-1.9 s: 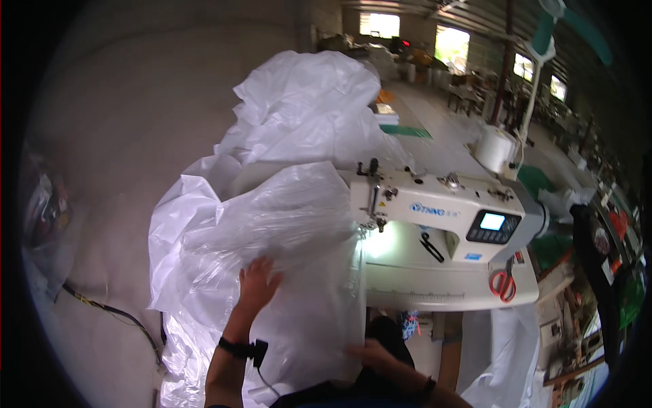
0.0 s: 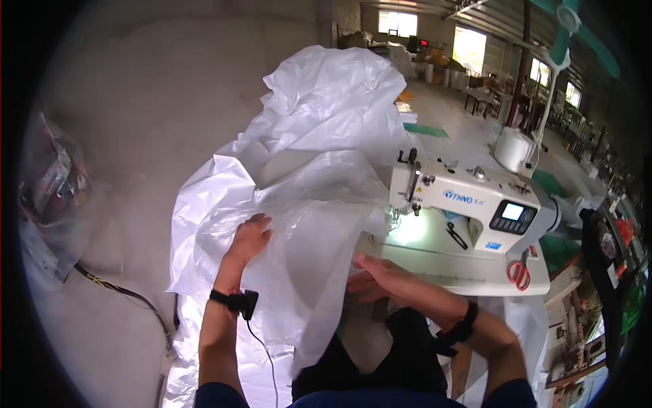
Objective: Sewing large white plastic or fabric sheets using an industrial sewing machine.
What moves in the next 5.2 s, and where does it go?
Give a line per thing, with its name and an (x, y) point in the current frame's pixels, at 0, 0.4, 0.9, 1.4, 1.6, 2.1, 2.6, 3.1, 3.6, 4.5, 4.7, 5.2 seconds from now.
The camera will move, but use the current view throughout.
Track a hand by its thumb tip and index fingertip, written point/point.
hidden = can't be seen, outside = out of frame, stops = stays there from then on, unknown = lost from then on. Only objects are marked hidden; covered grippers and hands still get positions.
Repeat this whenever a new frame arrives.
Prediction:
large white plastic sheet: (280, 240) (302, 242) (309, 250) (309, 248) (313, 250) (316, 248) (316, 248) (307, 245) (308, 234) (313, 246) (322, 249) (332, 258)
left hand: (261, 240)/(264, 229) (338, 343)/(328, 330) (351, 365)/(352, 358) (353, 324)/(345, 324) (372, 338)/(363, 340) (329, 271)/(321, 252) (386, 307)/(383, 307) (328, 268)/(322, 252) (323, 238)/(318, 225) (341, 312)/(337, 306) (349, 308)/(349, 308) (353, 348)/(341, 349)
right hand: (361, 252)/(351, 269) (322, 363)/(305, 359) (364, 322)/(364, 315) (368, 320)/(368, 318) (379, 304)/(378, 304) (385, 308)/(382, 311) (390, 291)/(389, 294) (384, 285)/(390, 268) (385, 250)/(388, 240) (387, 339)/(378, 341) (388, 338)/(379, 339) (394, 338)/(384, 339)

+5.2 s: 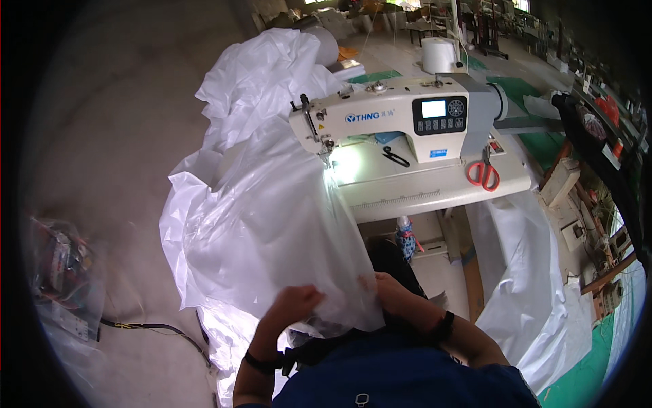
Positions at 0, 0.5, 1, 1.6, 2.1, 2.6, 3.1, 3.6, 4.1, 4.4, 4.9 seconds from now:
large white plastic sheet: (270, 219) (269, 221) (261, 224) (257, 226) (253, 224) (251, 224) (251, 207) (254, 199) (250, 197) (256, 192) (247, 199)
left hand: (320, 299)/(311, 303) (262, 292)/(254, 285) (354, 291)/(349, 288) (372, 321)/(375, 316) (202, 317)/(200, 303) (189, 323)/(192, 315) (177, 271)/(180, 269) (214, 268)/(211, 271) (249, 221)/(241, 210) (235, 210)/(230, 208) (317, 212)/(315, 218)
right hand: (359, 279)/(352, 283) (363, 278)/(355, 282) (360, 272)/(354, 278) (370, 263)/(366, 247) (343, 282)/(337, 267) (342, 241)/(340, 229) (338, 203)/(337, 199) (340, 205)/(341, 205) (339, 208)/(336, 213) (340, 208)/(338, 213) (342, 210)/(344, 210)

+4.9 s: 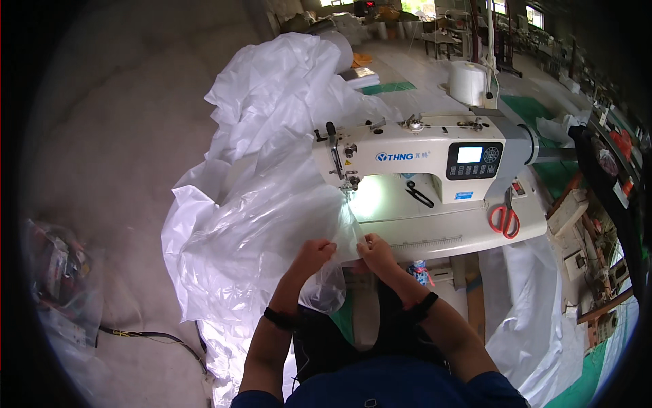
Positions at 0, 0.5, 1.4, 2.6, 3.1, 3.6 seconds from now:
left hand: (334, 246)/(331, 251) (327, 248)/(323, 248) (279, 261)/(277, 259) (360, 261)/(355, 242) (357, 271)/(363, 257) (256, 258)/(261, 244)
right hand: (360, 245)/(362, 244) (339, 234)/(344, 241) (349, 198)/(350, 191) (366, 243)/(368, 245) (364, 245)/(367, 241) (355, 256)/(358, 236)

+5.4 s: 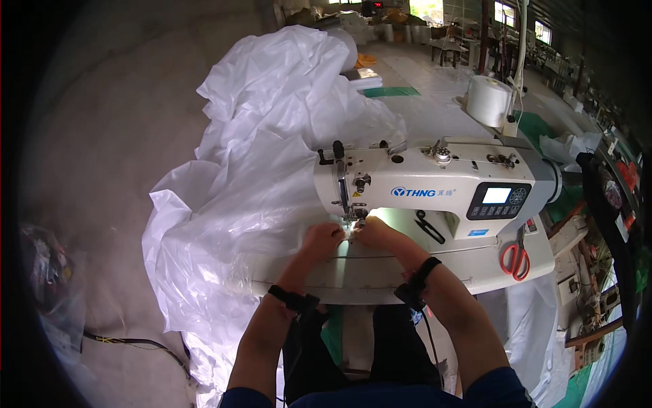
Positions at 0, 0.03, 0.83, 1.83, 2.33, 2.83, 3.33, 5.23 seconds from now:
large white plastic sheet: (244, 216) (246, 216) (245, 212) (247, 214) (246, 210) (236, 198) (266, 214) (246, 285)
left hand: (346, 234)/(343, 232) (345, 233)/(341, 232) (347, 238)/(347, 233) (345, 231)/(339, 228) (349, 229)/(339, 227) (238, 246)/(237, 246) (332, 334)/(324, 333) (265, 273)/(252, 254)
right hand: (356, 232)/(363, 231) (355, 233)/(363, 231) (352, 239)/(356, 236) (359, 230)/(358, 234) (366, 226)/(364, 232) (346, 291)/(344, 292) (312, 341)/(310, 326) (329, 325)/(340, 326)

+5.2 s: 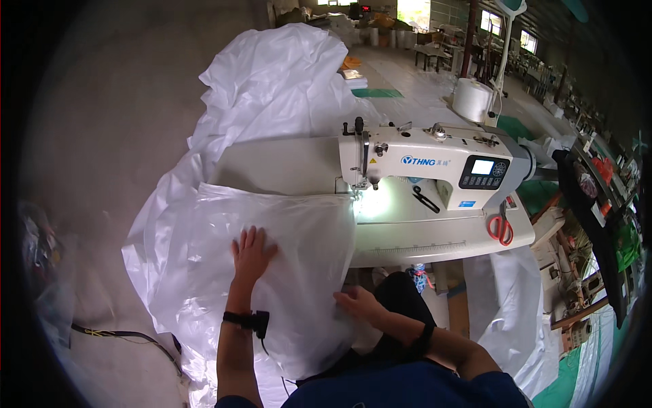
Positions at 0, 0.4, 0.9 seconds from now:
left hand: (274, 248)/(260, 231) (256, 233)/(247, 219) (313, 330)/(305, 321)
right hand: (337, 295)/(345, 298) (335, 317)/(334, 323) (330, 311)/(334, 308)

